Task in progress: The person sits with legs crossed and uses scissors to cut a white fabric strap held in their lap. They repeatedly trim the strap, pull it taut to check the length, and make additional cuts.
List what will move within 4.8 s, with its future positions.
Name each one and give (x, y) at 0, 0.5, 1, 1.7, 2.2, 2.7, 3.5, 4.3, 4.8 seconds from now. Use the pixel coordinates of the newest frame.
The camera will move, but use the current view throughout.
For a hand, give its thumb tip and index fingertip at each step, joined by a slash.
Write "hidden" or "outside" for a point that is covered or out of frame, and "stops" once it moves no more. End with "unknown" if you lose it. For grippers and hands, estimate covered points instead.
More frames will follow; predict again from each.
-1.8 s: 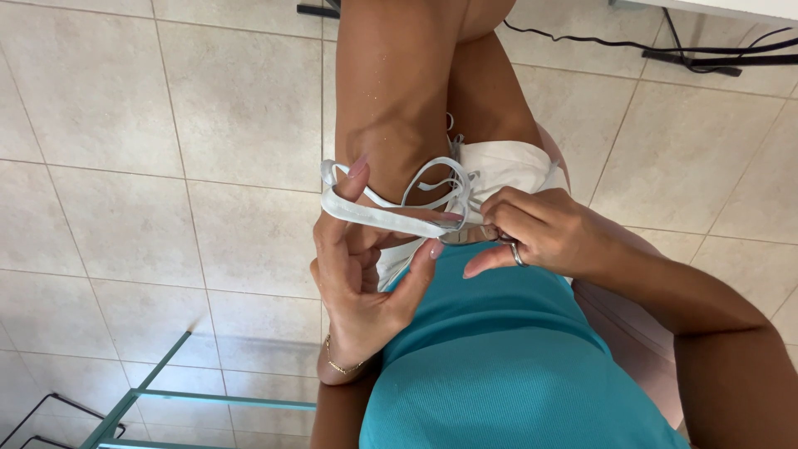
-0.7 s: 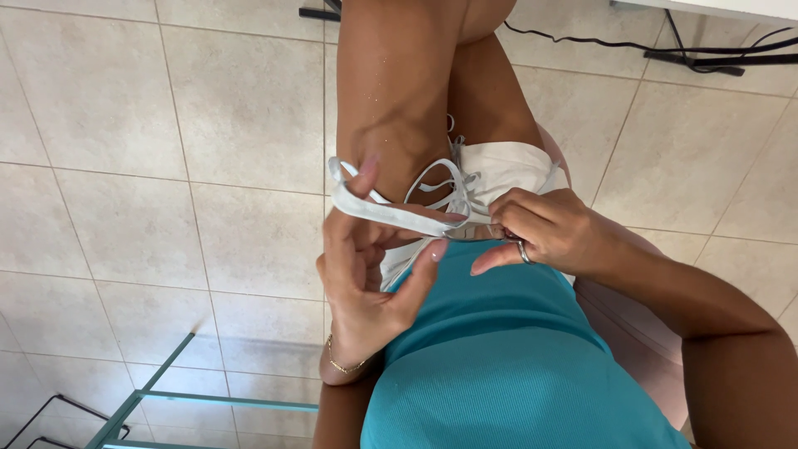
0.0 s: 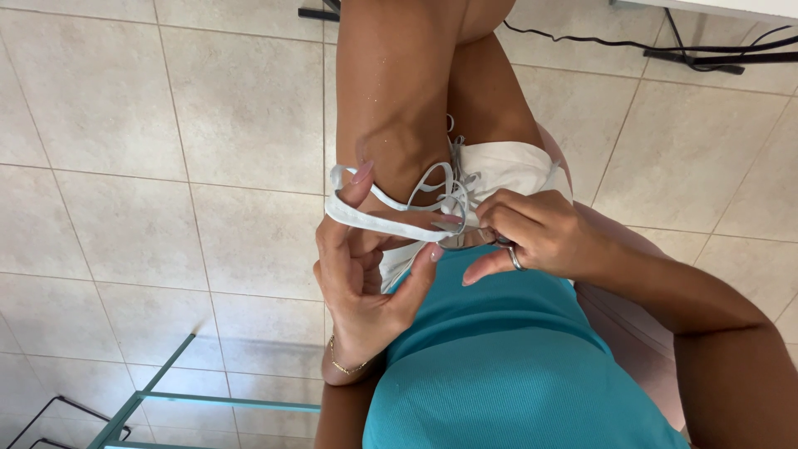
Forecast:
left hand: (439, 245)/(368, 178) (440, 245)/(365, 173) (441, 247)/(370, 181) (444, 249)/(380, 173) (455, 254)/(391, 178) (445, 246)/(380, 181) (454, 253)/(388, 185) stops

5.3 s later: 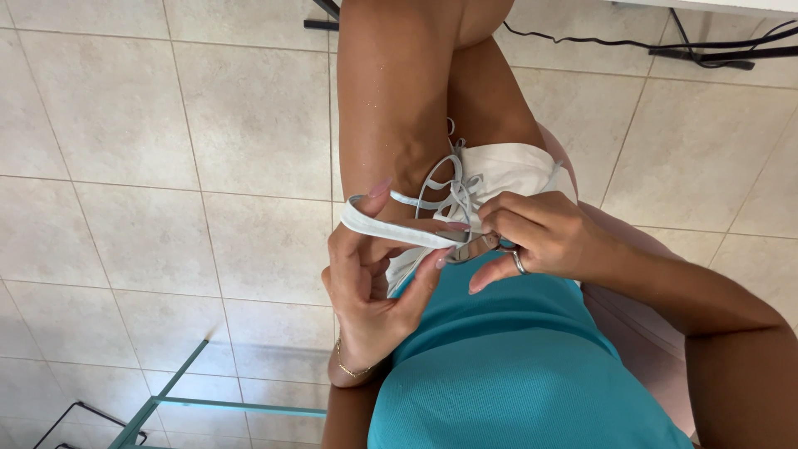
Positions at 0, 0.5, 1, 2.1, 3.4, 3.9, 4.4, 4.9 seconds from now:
white fabric strap: (407, 234) (405, 234) (411, 233) (408, 232) (410, 226) (410, 232) (410, 221) (360, 189)
metal scissors: (484, 243) (488, 242) (484, 243) (482, 243) (486, 235) (481, 239) (482, 233) (494, 226)
left hand: (446, 254)/(386, 191) (446, 253)/(385, 191) (442, 258)/(394, 192) (443, 254)/(387, 195) (445, 251)/(385, 192) (441, 252)/(387, 198) (451, 246)/(386, 184) (356, 190)/(266, 129)
right hand: (470, 295)/(501, 240) (476, 291)/(507, 239) (472, 296)/(500, 238) (468, 297)/(498, 239) (473, 283)/(505, 236) (465, 293)/(495, 235) (467, 284)/(505, 239) (513, 290)/(490, 239)

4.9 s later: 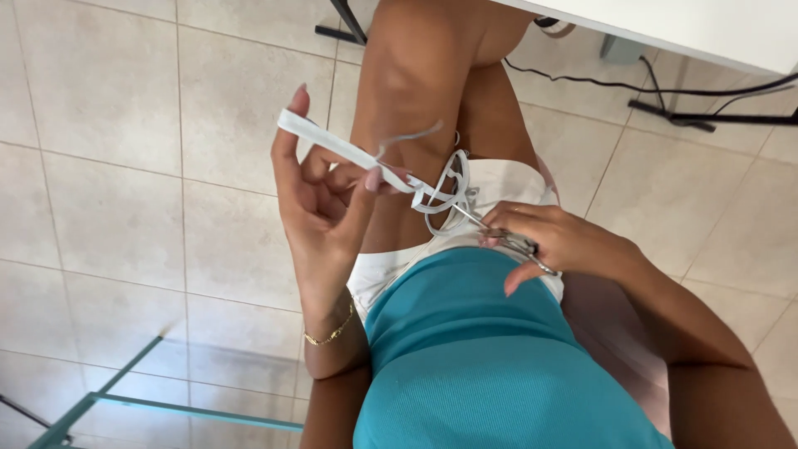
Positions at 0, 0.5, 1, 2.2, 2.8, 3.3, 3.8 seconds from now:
white fabric strap: (380, 170) (377, 170) (418, 160) (546, 185) (534, 189) (535, 205) (374, 188)
metal scissors: (491, 231) (471, 168) (712, 151) outside outside outside outside
left hand: (378, 170)/(297, 99) (357, 164)/(276, 102) (274, 150)/(206, 110) (230, 121)/(236, 101) (219, 135)/(202, 134) (214, 132)/(171, 112) (335, 164)/(262, 93)
right hand: (504, 294)/(487, 243) (432, 217)/(450, 200) (648, 205)/(650, 201) outside outside outside (738, 359)/(734, 360)

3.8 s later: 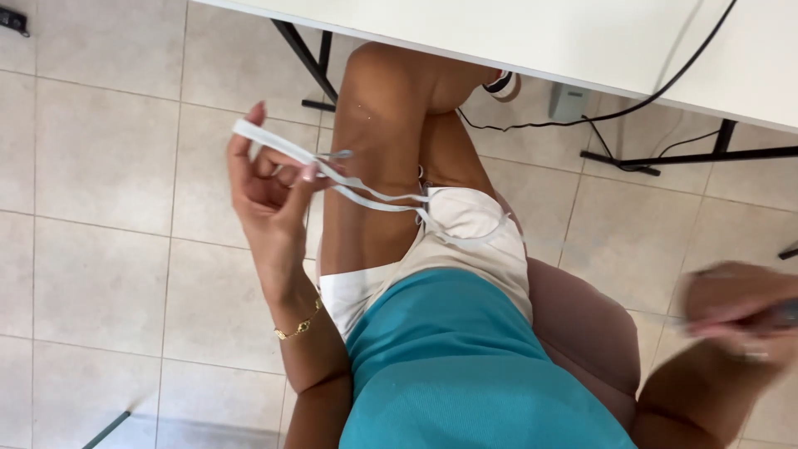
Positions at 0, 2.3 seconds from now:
white fabric strap: (349, 185) (316, 234)
metal scissors: (781, 316) (516, 29)
left hand: (315, 162)/(256, 108) (315, 398)/(293, 315)
right hand: (690, 330)/(688, 333) (428, 82)/(462, 62)

